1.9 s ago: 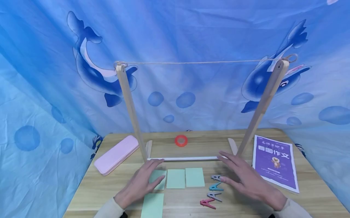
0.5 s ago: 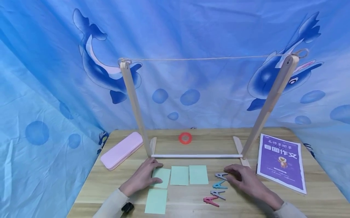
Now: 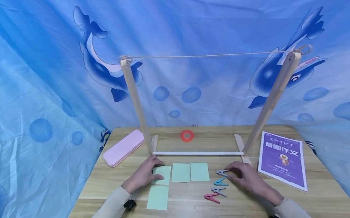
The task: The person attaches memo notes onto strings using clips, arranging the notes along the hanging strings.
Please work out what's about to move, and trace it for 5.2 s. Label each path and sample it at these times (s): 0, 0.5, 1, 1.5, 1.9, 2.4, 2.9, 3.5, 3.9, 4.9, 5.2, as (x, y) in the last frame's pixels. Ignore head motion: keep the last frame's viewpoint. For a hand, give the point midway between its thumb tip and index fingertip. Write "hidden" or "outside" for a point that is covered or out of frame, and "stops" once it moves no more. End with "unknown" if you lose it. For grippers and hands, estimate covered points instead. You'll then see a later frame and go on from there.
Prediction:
green memo note: (162, 174) (161, 174) (161, 173) (160, 169) (160, 164) (163, 159) (165, 152) (166, 141) (167, 132) (161, 109) (157, 99)
gray clothespin: (221, 173) (222, 173) (222, 172) (222, 170) (221, 167) (220, 162) (216, 152) (211, 138) (203, 125) (185, 91) (176, 79)
left hand: (161, 173) (161, 173) (159, 173) (156, 171) (157, 166) (156, 162) (156, 153) (157, 144) (157, 136) (147, 113) (142, 104)
right hand: (224, 175) (223, 176) (223, 176) (224, 174) (222, 170) (219, 162) (214, 151) (207, 139) (200, 127) (182, 91) (173, 76)

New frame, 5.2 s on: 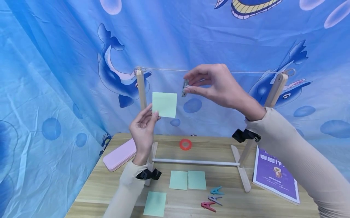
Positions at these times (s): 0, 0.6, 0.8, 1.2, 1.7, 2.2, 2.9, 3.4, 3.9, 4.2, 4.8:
green memo note: (165, 105) (162, 91) (162, 88) (163, 85) (163, 83) (163, 84) (162, 84) (162, 88) stops
gray clothespin: (185, 88) (174, 70) (173, 65) (168, 62) (163, 65) (163, 69) stops
left hand: (151, 109) (149, 96) (148, 94) (149, 91) (149, 88) (148, 89) (147, 90) (146, 94) (143, 104) (150, 115) (167, 138)
right hand: (183, 86) (171, 63) (169, 58) (164, 51) (158, 53) (157, 58) (154, 61) (166, 61) (189, 71) (198, 94) (210, 141)

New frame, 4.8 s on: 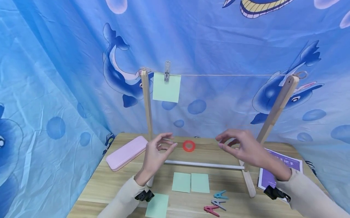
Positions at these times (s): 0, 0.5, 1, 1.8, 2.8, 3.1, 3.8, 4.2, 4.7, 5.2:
green memo note: (182, 182) (182, 182) (182, 182) (182, 182) (181, 181) (181, 181) (179, 177) (181, 172) stops
turquoise clothespin: (220, 195) (220, 195) (220, 195) (220, 195) (221, 192) (223, 191) (223, 188) (232, 199) (234, 201) (233, 197)
left hand: (171, 140) (174, 165) (176, 175) (175, 181) (174, 182) (172, 180) (169, 176) (170, 172) stops
right hand: (215, 144) (219, 173) (219, 188) (220, 194) (223, 196) (224, 196) (224, 193) (228, 188) (230, 203) (232, 202)

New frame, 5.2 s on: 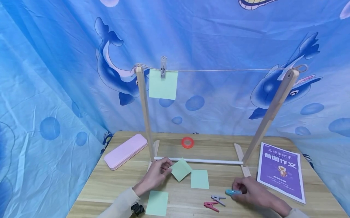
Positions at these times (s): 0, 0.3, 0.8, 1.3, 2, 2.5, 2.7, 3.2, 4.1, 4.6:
green memo note: (180, 170) (180, 170) (181, 169) (181, 166) (182, 156) (181, 144) (179, 138) (182, 130) (185, 118) (188, 107)
turquoise clothespin: (232, 193) (231, 189) (226, 186) (226, 184) (222, 173) (219, 157) (218, 152) (216, 136) (208, 108) (202, 90)
left hand: (169, 170) (169, 171) (169, 170) (168, 167) (169, 159) (169, 148) (167, 143) (169, 136) (172, 125) (175, 115)
right hand: (231, 197) (230, 194) (224, 187) (225, 185) (222, 177) (219, 159) (218, 153) (216, 135) (210, 105) (206, 84)

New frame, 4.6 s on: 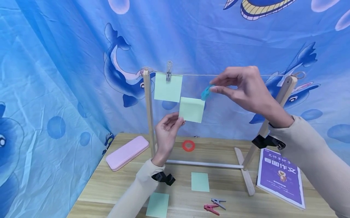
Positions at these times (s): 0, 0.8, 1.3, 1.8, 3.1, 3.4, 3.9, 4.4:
green memo note: (191, 110) (193, 95) (192, 91) stops
turquoise clothespin: (206, 93) (202, 68) (198, 72) (198, 76) stops
left hand: (178, 117) (179, 104) (178, 101) (180, 99) (177, 103) (173, 107) (175, 125) (180, 150)
right hand: (210, 87) (206, 58) (202, 63) (200, 66) (208, 66) (224, 76) (231, 119) (232, 151)

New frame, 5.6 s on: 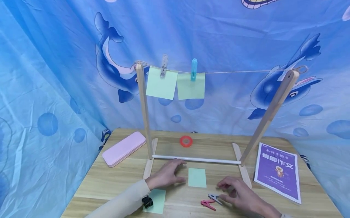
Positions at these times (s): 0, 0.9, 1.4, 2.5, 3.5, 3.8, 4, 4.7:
green memo note: (197, 177) (197, 177) (199, 178) (200, 177) (200, 166) (201, 165) (200, 164) (203, 159)
gray clothespin: (214, 198) (214, 198) (214, 198) (215, 197) (217, 190) (218, 187) (218, 184) (222, 178)
left hand: (183, 173) (189, 177) (189, 179) (191, 177) (190, 169) (191, 168) (191, 166) (193, 160)
right hand: (216, 194) (217, 203) (218, 205) (218, 204) (219, 196) (220, 192) (219, 189) (221, 177)

